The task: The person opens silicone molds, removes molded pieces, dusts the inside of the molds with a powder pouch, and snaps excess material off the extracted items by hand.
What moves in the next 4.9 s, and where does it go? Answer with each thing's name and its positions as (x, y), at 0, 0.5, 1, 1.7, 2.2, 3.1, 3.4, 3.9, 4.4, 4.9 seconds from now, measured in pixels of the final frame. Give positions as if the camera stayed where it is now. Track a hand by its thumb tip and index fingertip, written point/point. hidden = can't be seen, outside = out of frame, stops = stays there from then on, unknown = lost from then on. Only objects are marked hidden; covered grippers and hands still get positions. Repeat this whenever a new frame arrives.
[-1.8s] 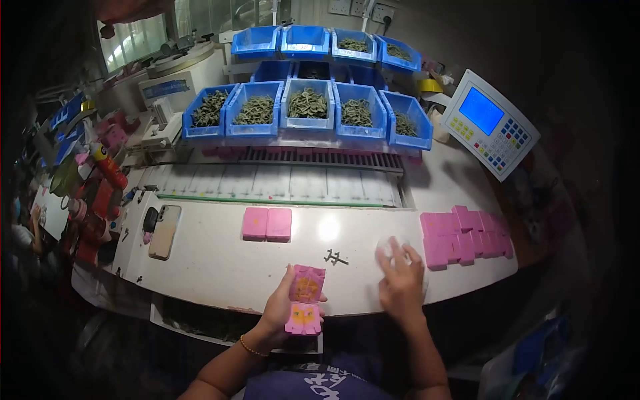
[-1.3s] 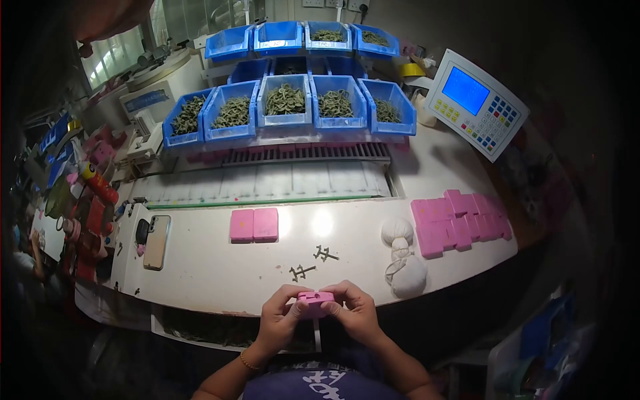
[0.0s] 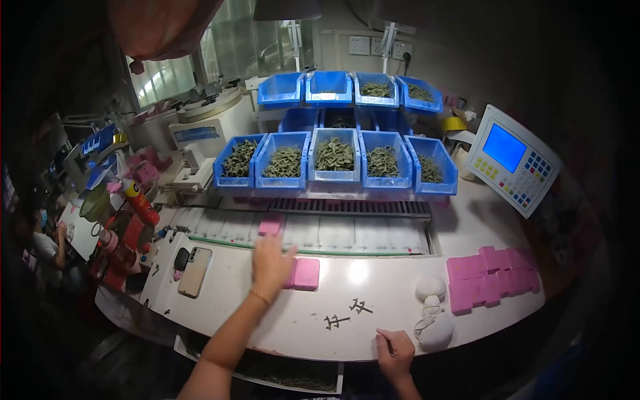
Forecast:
pink silicone mold: (307, 273) (307, 276) (318, 343) (330, 352) (280, 354) (308, 352) (303, 354) (294, 350) (286, 346) (304, 344)
green branched molded piece: hidden hidden hidden (336, 351) hidden hidden (302, 354) (303, 332) stops
left hand: (294, 250)/(279, 234) (323, 290)/(316, 267) (325, 362)/(307, 327) (333, 370)/(316, 343) (267, 345)/(261, 340) (308, 364)/(298, 364) (286, 355)/(279, 360) (276, 345)/(272, 349) (247, 319)/(298, 328) (283, 309)/(326, 325)
right hand: (379, 337)/(380, 333) (379, 337)/(380, 334) (331, 348)/(325, 331) (349, 347)/(336, 337) (280, 337)/(277, 340) (315, 364)/(317, 355) (314, 362)/(315, 355) (314, 339)/(321, 327) (307, 361)/(314, 348) (426, 301)/(436, 281)

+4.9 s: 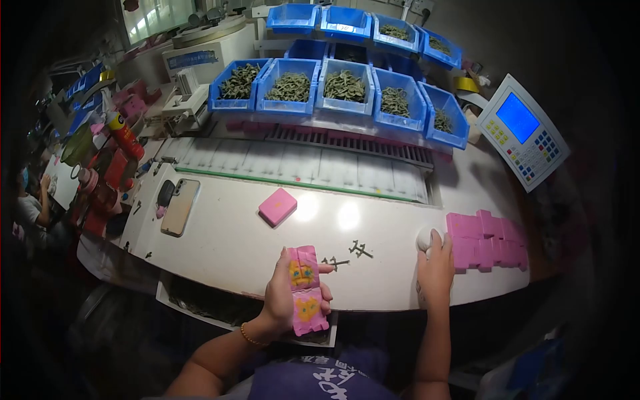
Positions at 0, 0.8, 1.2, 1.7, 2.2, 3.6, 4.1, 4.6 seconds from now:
pink silicone mold: (305, 290) (353, 296) (368, 286) (387, 294) (383, 297) (400, 304) (379, 305) (238, 251)
white cloth powder pouch: (428, 260) (372, 259) (405, 280) (430, 281) stops
left hand: (282, 247)/(327, 268) (320, 257)/(350, 284) (317, 250)/(347, 270) (327, 254)/(359, 272) (327, 257)/(359, 276) (328, 295)/(336, 295) (321, 292)/(328, 291) (251, 265)/(233, 239)
right hand: (427, 253)/(439, 233) (375, 289)/(370, 260) (399, 305)/(396, 281) (346, 299)/(362, 260) (351, 303)/(363, 262) (347, 325)/(370, 299) (336, 320)/(348, 304) (387, 285)/(390, 279)

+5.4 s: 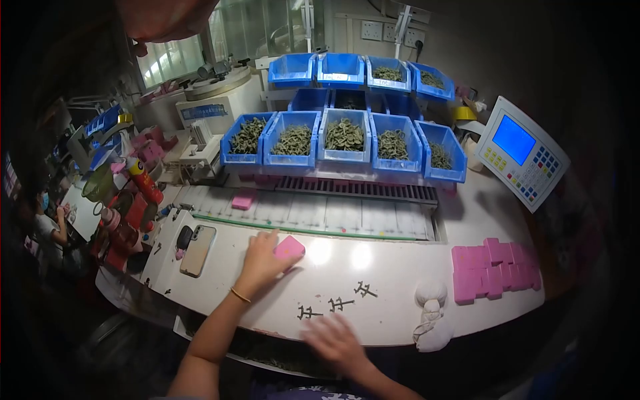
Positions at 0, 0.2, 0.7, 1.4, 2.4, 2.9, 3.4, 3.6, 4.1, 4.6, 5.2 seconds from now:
pink silicone mold: (289, 250) (292, 250) (316, 330) (302, 326) (290, 320) (288, 321) (307, 329) (308, 325) (303, 321) (316, 319) (329, 309)
white cloth powder pouch: (432, 315) (432, 315) (432, 315) (432, 315) (432, 315) (432, 315) (432, 315) (432, 315) (432, 315) (426, 309) (338, 330)
green branched molded piece: (339, 305) (338, 303) (355, 302) (355, 302) (355, 302) (355, 302) hidden hidden hidden hidden hidden
green branched molded piece: (308, 313) (315, 308) (345, 308) stops
green branched molded piece: hidden hidden hidden (313, 326) (280, 314) (288, 321) (365, 288) stops
left hand: (295, 253)/(276, 234) (303, 261)/(286, 242) (324, 347)/(315, 317) (291, 333)/(282, 312) (267, 307)/(269, 319) (276, 317)/(277, 325) (311, 336)/(295, 328) (314, 329)/(293, 321) (268, 288)/(310, 295) (302, 286)/(331, 300) (325, 294)/(342, 298)
right hand: (317, 346)/(306, 332) (295, 333)/(296, 313) (317, 337)/(309, 320) (324, 327)/(323, 311) (311, 332)/(307, 314) (291, 326)/(296, 324) (368, 297)/(376, 286) (340, 322)/(355, 306) (318, 350)/(329, 329) (426, 313)/(433, 287) (340, 361)/(328, 339)

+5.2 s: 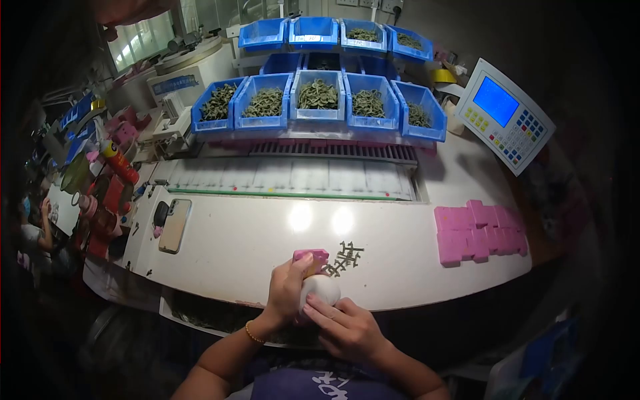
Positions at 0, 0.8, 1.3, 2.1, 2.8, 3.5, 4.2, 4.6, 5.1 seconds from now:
pink silicone mold: (308, 272) (315, 278) (327, 288) (327, 283) (386, 286) (289, 275) (253, 161) (189, 161) (189, 161)
white cloth powder pouch: (320, 295) (412, 257) (426, 262) stops
green branched molded piece: (350, 251) (350, 251) (350, 251) (350, 251) (350, 251) (350, 251) (350, 251) (353, 246) (354, 264)
left hand: (303, 256)/(322, 261) (298, 241)/(331, 265) (310, 246)/(340, 268) (311, 243)/(343, 265) (318, 267)/(350, 279) (278, 269)/(271, 258) (261, 167)/(244, 155) (249, 239)/(247, 234) (340, 286)/(347, 281)
right hand: (325, 329)/(310, 305) (409, 273)/(401, 256) (326, 309)/(323, 297) (342, 309)/(333, 296) (349, 300)/(360, 282) (356, 292)/(366, 270) (377, 279)/(378, 272) (363, 252)/(364, 245) (344, 293)/(348, 286)

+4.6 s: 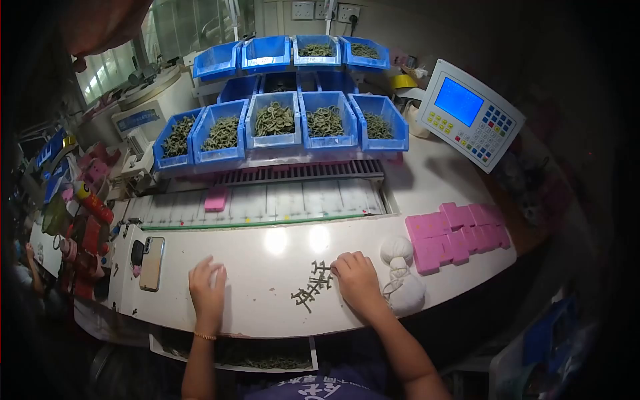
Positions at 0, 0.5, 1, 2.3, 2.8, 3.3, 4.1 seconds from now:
green branched molded piece: (324, 269) (324, 289) (325, 314) (342, 296) (350, 281) stops
left hand: (222, 272)/(219, 268) (313, 313)/(320, 307) (300, 324)/(320, 334) (287, 341)/(282, 343) (312, 280)/(308, 277) (316, 311)/(311, 307) (310, 332)/(307, 333)
right hand: (336, 273)/(335, 266) (317, 319)/(320, 312) (322, 321)/(309, 320) (336, 305)/(341, 299) (356, 298)/(362, 280) (330, 300)/(326, 301) (337, 308)/(342, 299)

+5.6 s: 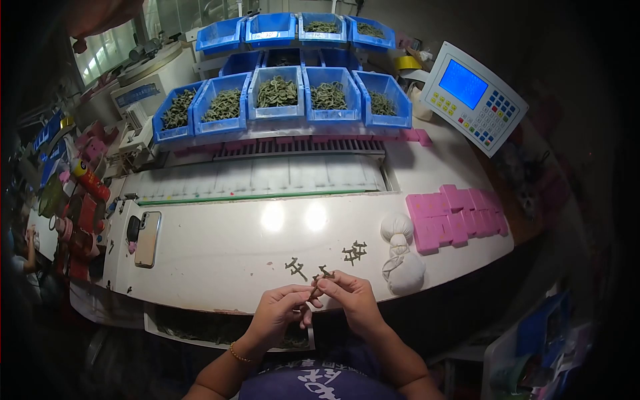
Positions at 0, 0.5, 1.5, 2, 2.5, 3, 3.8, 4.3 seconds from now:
green branched molded piece: (295, 267) (295, 267) (296, 267) (294, 288) (303, 289) hidden hidden hidden
left hand: (305, 293)/(316, 294) (310, 295)/(320, 296) (285, 320)/(285, 314) (289, 299)/(303, 302) (293, 304)/(304, 313) (298, 315)/(295, 309) (302, 345)/(310, 338) (337, 311)/(357, 311)
right hand: (323, 284)/(314, 286) (324, 287)/(319, 289) (298, 281)/(305, 273) (297, 299)/(290, 300) (308, 296)/(299, 294) (305, 309)/(301, 296) (347, 253)/(351, 234) (332, 337)/(327, 326)

